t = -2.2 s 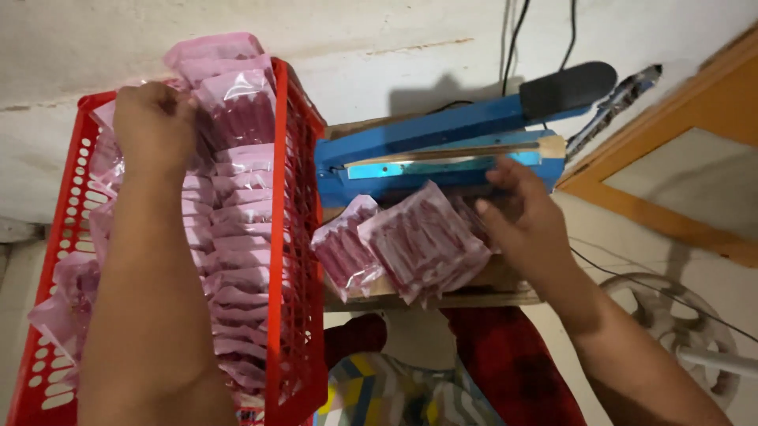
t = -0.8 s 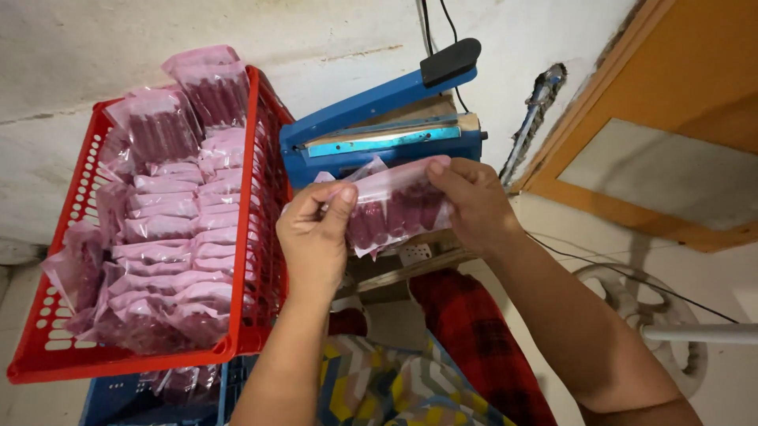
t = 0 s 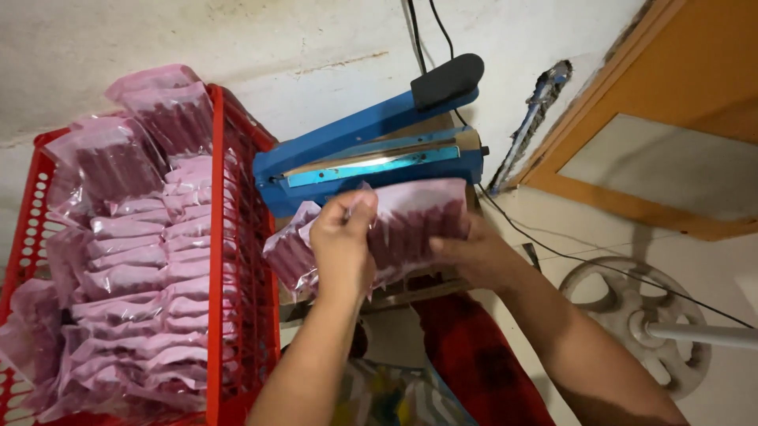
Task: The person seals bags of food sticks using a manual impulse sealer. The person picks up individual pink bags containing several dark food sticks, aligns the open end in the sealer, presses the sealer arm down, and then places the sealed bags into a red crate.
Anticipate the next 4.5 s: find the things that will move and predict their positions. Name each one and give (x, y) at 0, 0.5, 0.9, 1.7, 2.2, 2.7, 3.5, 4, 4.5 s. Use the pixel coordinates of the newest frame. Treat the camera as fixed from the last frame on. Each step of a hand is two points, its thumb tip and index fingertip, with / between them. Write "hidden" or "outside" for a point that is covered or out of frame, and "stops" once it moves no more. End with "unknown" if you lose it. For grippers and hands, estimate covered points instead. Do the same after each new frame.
blue impulse sealer arm with black grip: (372, 122) (372, 122) (372, 122) (378, 149) (384, 129) (379, 147) (383, 112) stops
pink bag of food sticks: (412, 225) (388, 177) (384, 175) (390, 183) (386, 178) (389, 186) (387, 179) (379, 216) (364, 242)
stack of pink bags of food sticks: (385, 272) (385, 272) (385, 272) (385, 272) (385, 272) (385, 272) (385, 272) (370, 248) (366, 252)
left hand: (375, 198)/(373, 195) (354, 183)/(332, 171) (330, 131)/(325, 135) (403, 102)/(392, 114) (392, 77)/(386, 80) (399, 100)/(390, 103) (320, 239)/(300, 231) (297, 257)/(283, 264) (307, 242)/(297, 243)
right hand: (415, 247)/(410, 215) (401, 177)/(398, 175) (394, 170)/(390, 171) (397, 166)/(392, 170) (396, 169)/(391, 173) (398, 172)/(394, 175) (392, 170)/(394, 171) (387, 215)/(398, 196) (365, 262)/(371, 220)

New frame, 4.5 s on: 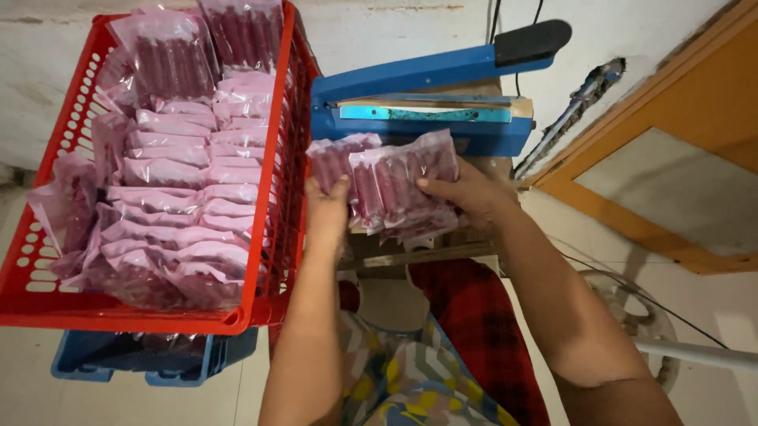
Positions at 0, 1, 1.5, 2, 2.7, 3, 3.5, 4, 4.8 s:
pink bag of food sticks: (412, 175) outside outside hidden hidden hidden hidden hidden hidden
stack of pink bags of food sticks: (397, 199) outside outside hidden hidden hidden hidden hidden hidden
pink bag of food sticks: (335, 168) (225, 407) outside hidden hidden hidden hidden hidden hidden
pink bag of food sticks: (245, 30) (245, 30) (245, 30) (245, 30) (245, 30) (266, 17) (256, 17) (345, 107) (361, 188)
pink bag of food sticks: outside outside outside outside outside outside outside (344, 57) (348, 115)
pink bag of food sticks: (169, 57) (169, 57) (169, 57) (169, 57) (169, 57) (169, 57) (169, 57) (169, 57) (197, 29)
left hand: (345, 175)/(332, 176) outside/(223, 410) unknown
right hand: (413, 191)/(420, 158) outside outside (237, 381)/(224, 369) (405, 261)/(401, 257) (379, 270)/(380, 270) (373, 264)/(368, 265) stops

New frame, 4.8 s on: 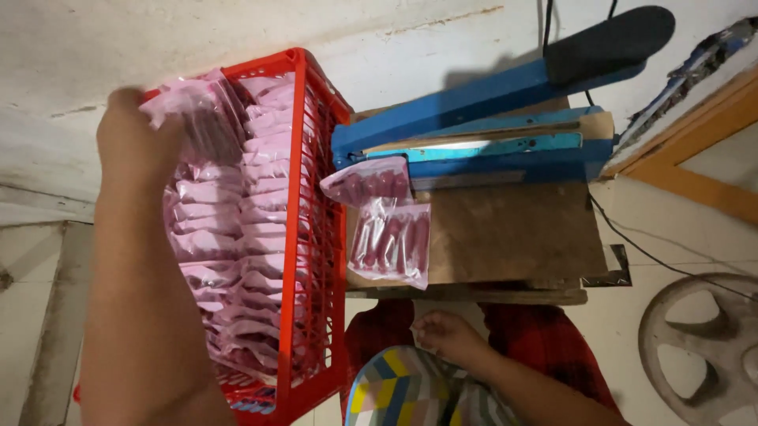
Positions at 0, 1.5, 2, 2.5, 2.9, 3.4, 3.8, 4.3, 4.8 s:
pink bag of food sticks: (199, 121) (207, 122) (208, 125) (236, 191) (435, 292) (447, 248) (390, 233) (397, 241) (468, 300)
pink bag of food sticks: hidden hidden hidden (239, 136) (447, 260) (457, 218) (378, 202) (366, 209) (366, 209)
pink bag of food sticks: hidden hidden hidden (236, 104) (461, 240) (466, 199) (368, 179) stops
left hand: (169, 123)/(149, 99) (175, 97)/(159, 97) (168, 96)/(157, 107) (156, 163)/(140, 180) (409, 263)/(390, 275) (423, 231)/(408, 242) (388, 254)/(326, 238) (389, 261)/(368, 251) (437, 287)/(432, 274)
right hand: (419, 334)/(415, 331) (421, 339)/(415, 337) (418, 334)/(412, 330) (435, 357)/(430, 340) (437, 335)/(476, 251) (442, 289)/(471, 211) (406, 252)/(430, 209) (411, 253)/(424, 220) (504, 277)/(506, 281)

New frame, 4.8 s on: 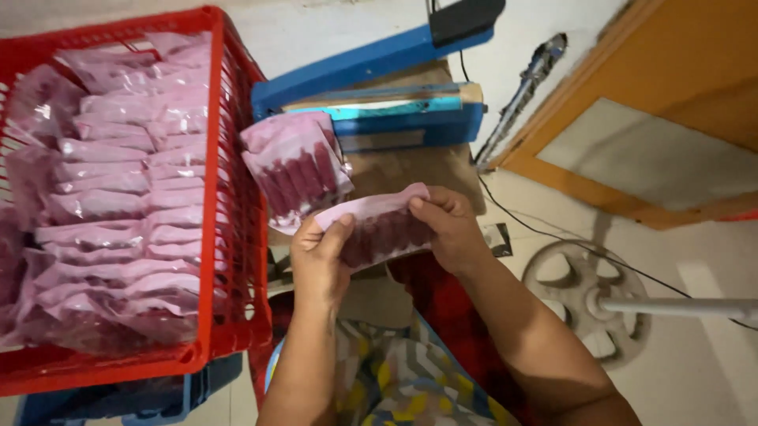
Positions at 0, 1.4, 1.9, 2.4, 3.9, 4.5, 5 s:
blue impulse sealer arm with black grip: (379, 59) (379, 59) (379, 59) (379, 90) (386, 73) (381, 47) (381, 47)
pink bag of food sticks: (379, 228) (415, 112) (389, 102) (390, 112) (388, 112) (378, 110) (398, 152)
left hand: (352, 216)/(347, 207) (363, 102)/(366, 103) (355, 20)/(341, 16) (418, 30)/(395, 47) (413, 23)/(400, 30) outside (306, 217)/(268, 198)
right hand: (405, 198)/(407, 202) (422, 121)/(419, 114) (390, 112)/(385, 114) (385, 117)/(375, 117) (383, 108)/(377, 121) (381, 115)/(381, 114) (399, 161)/(414, 126)

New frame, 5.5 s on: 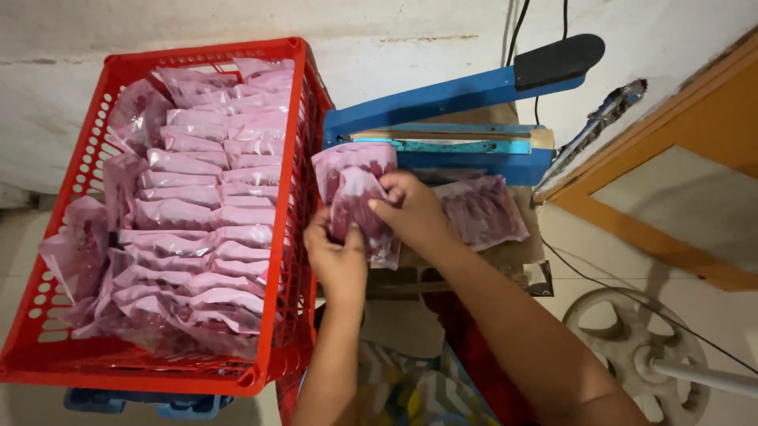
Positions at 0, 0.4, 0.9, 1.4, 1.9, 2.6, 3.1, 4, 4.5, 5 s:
blue impulse sealer arm with black grip: (462, 95) (462, 95) (462, 95) (462, 95) (462, 95) (468, 99) (443, 131) (445, 130) (472, 113) (461, 99)
pink bag of food sticks: (361, 211) (388, 244) (432, 261) (528, 283) (492, 169) (475, 148) (477, 163) stops
left hand: (352, 224)/(323, 209) (371, 249)/(352, 235) (376, 240)/(376, 237) (447, 253)/(449, 248) (429, 146)/(428, 143) (527, 23)/(495, 50) (517, 85)/(487, 99) (506, 86)/(489, 88) (525, 44)/(504, 59) (379, 191)/(374, 186)
right hand: (371, 203)/(385, 185) (402, 226)/(402, 211) (465, 218)/(458, 227) (530, 329)/(485, 266) (487, 176)/(481, 166) (472, 159)/(457, 157) (471, 158)/(454, 166) (473, 153)/(455, 165) (473, 155)/(456, 163) (466, 160)/(461, 163)

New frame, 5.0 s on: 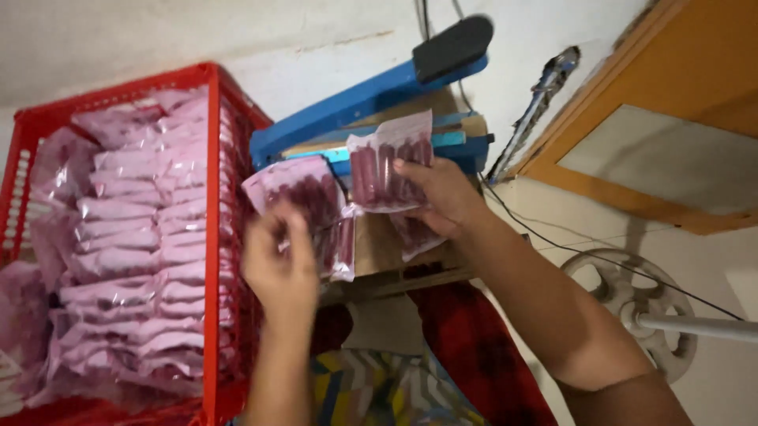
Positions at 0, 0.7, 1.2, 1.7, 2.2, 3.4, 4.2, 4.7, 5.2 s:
blue impulse sealer arm with black grip: (373, 96) (373, 96) (373, 96) (373, 96) (373, 96) (373, 96) (374, 128) (382, 113) (374, 129)
pink bag of food sticks: (391, 164) (411, 212) stops
pink bag of food sticks: (296, 195) (290, 200) (309, 236) (357, 247) (408, 291) (394, 157) (401, 169) (394, 160) (398, 171)
left hand: (294, 214)/(287, 210) (306, 216)/(249, 205) (310, 231)/(288, 224) (326, 236)/(315, 225) (355, 276)/(355, 265) (349, 86)/(334, 80) (423, 82)/(412, 93) (414, 64)/(407, 65) (414, 72)/(407, 81)
right hand: (390, 162)/(391, 164) (324, 197)/(329, 175) (333, 210)/(339, 198) (379, 202)/(393, 206) (498, 344)/(389, 252) (397, 156)/(391, 162) stops

